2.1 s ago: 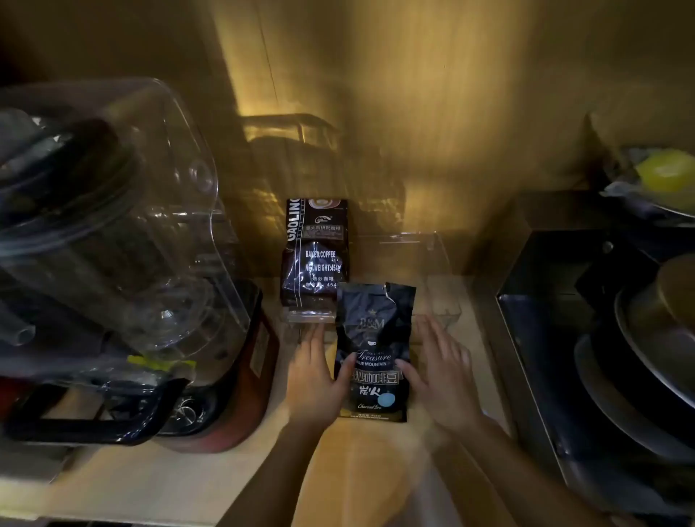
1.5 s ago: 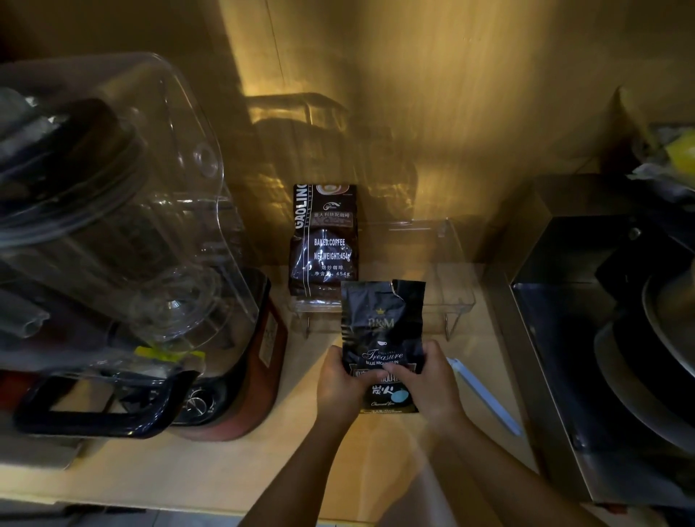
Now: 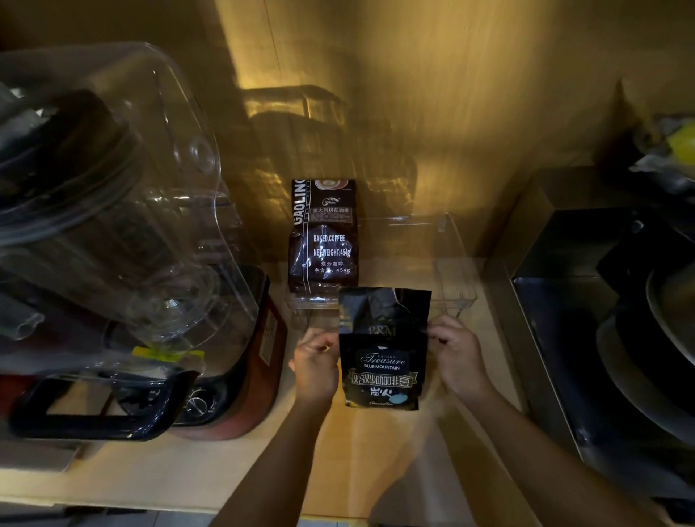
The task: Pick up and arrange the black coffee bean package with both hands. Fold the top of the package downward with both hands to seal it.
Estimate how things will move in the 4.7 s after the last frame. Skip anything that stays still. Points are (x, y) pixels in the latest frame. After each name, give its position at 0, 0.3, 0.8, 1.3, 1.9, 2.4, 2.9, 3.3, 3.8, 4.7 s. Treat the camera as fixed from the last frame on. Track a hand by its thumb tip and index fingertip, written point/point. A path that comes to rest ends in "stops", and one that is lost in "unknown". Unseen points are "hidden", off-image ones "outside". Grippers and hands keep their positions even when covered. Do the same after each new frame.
black coffee bean package: (383, 349) (385, 347) (387, 351) (385, 344) (383, 346) (384, 352) (389, 367) (383, 376) stops
left hand: (344, 344)/(352, 342) (344, 344)/(351, 339) (381, 349)/(375, 342) (352, 338)/(339, 323) (351, 331)/(357, 316) (349, 333)/(350, 328) (373, 343)/(378, 341) (377, 340)/(374, 346) (381, 338)/(367, 347) (370, 339)/(363, 338)
right hand: (421, 340)/(415, 343) (431, 343)/(419, 334) (392, 353)/(399, 327) (417, 336)/(429, 314) (417, 336)/(415, 310) (413, 331)/(410, 330) (412, 335)/(408, 332) (389, 333)/(392, 343) (418, 338)/(421, 343) (422, 342)/(429, 352)

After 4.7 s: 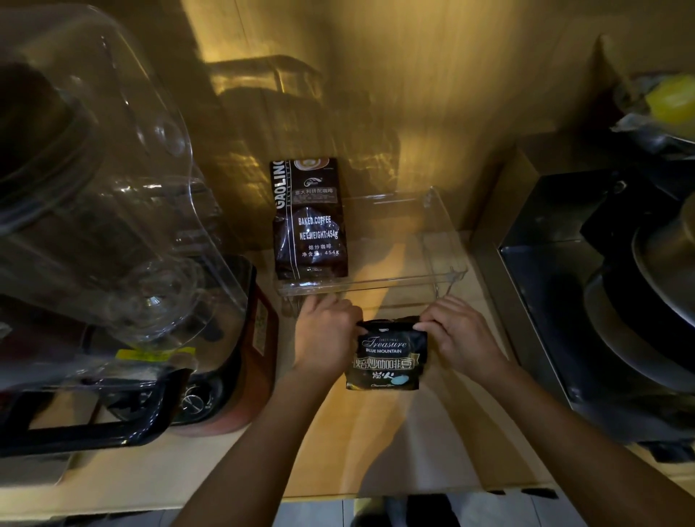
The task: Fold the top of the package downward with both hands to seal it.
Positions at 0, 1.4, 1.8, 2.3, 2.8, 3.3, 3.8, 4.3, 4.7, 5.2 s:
black coffee bean package: (387, 355) (403, 360) (404, 350) (398, 351) (388, 352) (382, 354) (385, 352) (387, 350) (401, 355) (404, 353)
light blue sealing clip: hidden (498, 362) (498, 362) hidden hidden hidden hidden hidden hidden (476, 350)
left hand: (365, 320)/(358, 319) (405, 325)/(409, 328) (404, 310)/(411, 310) (393, 304)/(389, 312) (366, 317)/(362, 323) (339, 326)/(346, 323) (338, 328)/(345, 328) (345, 321)/(344, 321) (397, 319)/(398, 314) (402, 312)/(400, 317)
right hand: (417, 318)/(425, 328) (421, 334)/(414, 334) (414, 348)/(425, 347) (418, 311)/(417, 314) (407, 308)/(404, 313) (383, 315)/(384, 315) (401, 315)/(397, 314) (409, 312)/(421, 315) (417, 317)/(421, 314) (471, 354)/(476, 348)

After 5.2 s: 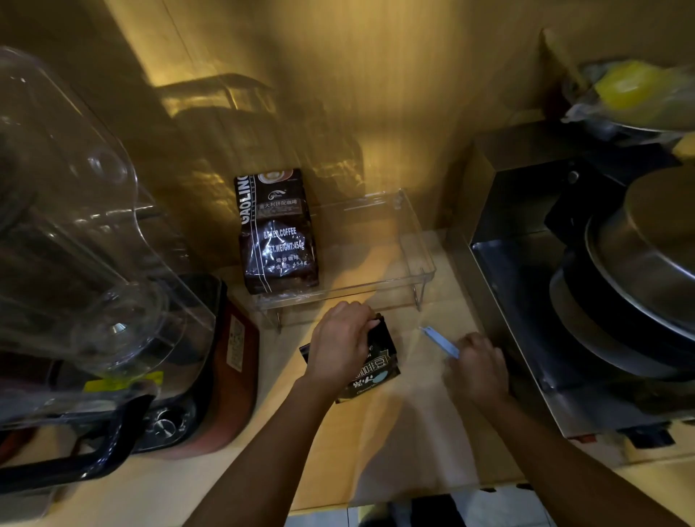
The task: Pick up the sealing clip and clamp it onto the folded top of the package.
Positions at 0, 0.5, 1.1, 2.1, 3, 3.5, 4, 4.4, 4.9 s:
black coffee bean package: (375, 360) (373, 364) (370, 369) (362, 370) (369, 371) (375, 371) (378, 370) (377, 372) (352, 374)
light blue sealing clip: (454, 349) (436, 321) (408, 324) (410, 335) (408, 329) (396, 331) (396, 330) (401, 332) (352, 346)
left hand: (371, 318)/(369, 324) (358, 325)/(381, 317) (383, 316)/(382, 319) (382, 318)/(393, 333) (368, 325)/(374, 323) (373, 326)/(376, 326) (379, 329)/(380, 325) (374, 321)/(380, 326) (369, 329)/(379, 334)
right hand: (450, 353)/(455, 346) (449, 334)/(443, 331) (429, 328)/(423, 323) (418, 347)/(422, 339) (425, 338)/(421, 334) (401, 339)/(387, 310) (395, 337)/(393, 319) (407, 339)/(410, 329) (372, 347)/(373, 336)

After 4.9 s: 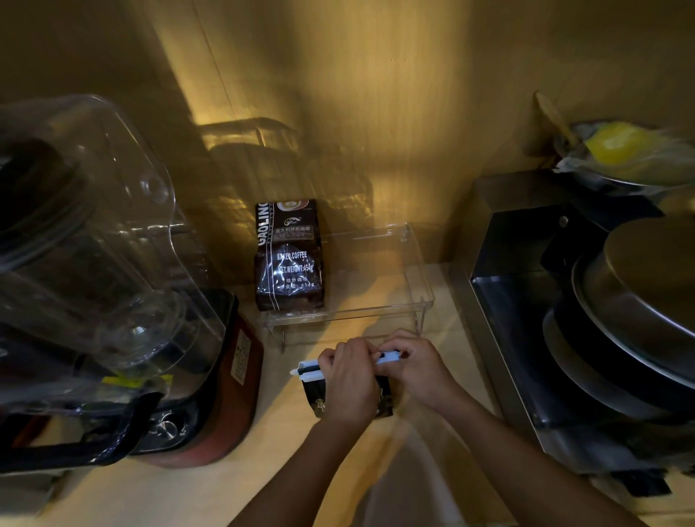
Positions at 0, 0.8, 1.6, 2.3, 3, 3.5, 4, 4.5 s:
black coffee bean package: (347, 392) (349, 391) (363, 388) (365, 388) (356, 386) (355, 386) (361, 389) (357, 395)
left hand: (367, 350)/(376, 356) (373, 359)/(377, 355) (365, 351)/(364, 338) (357, 353)/(357, 344) (346, 351)/(343, 344) (339, 352)/(335, 344) (342, 359)/(341, 346) (345, 361)/(341, 355)
right hand: (369, 368)/(370, 357) (377, 371)/(377, 355) (381, 367)/(382, 353) (374, 357)/(373, 350) (363, 357)/(365, 348) (364, 355)/(366, 345) (360, 360)/(363, 352) (350, 359)/(346, 353)

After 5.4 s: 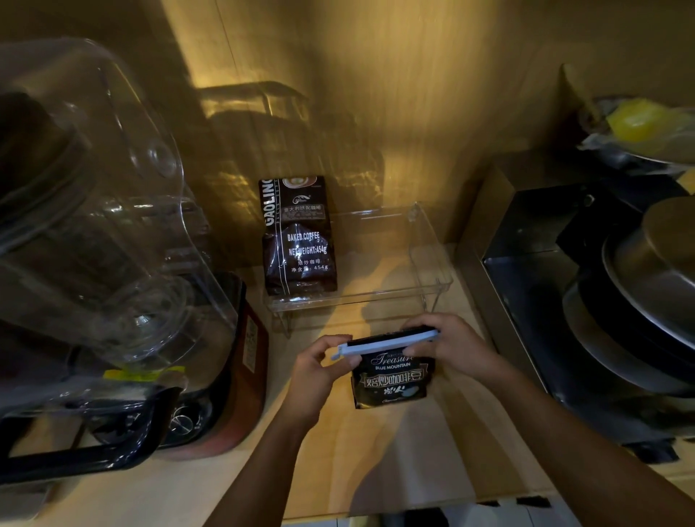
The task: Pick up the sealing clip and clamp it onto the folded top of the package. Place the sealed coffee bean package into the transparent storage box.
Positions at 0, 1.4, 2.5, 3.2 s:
black coffee bean package: (391, 373) (393, 302) (390, 220) (375, 189)
light blue sealing clip: (386, 343) (388, 264) (381, 183) (368, 154)
left hand: (359, 358)/(356, 345) (377, 356)/(363, 307) (396, 244)/(361, 218) (372, 203)/(343, 197)
right hand: (404, 353)/(397, 329) (409, 355)/(405, 293) (409, 264)/(415, 218) (393, 231)/(409, 205)

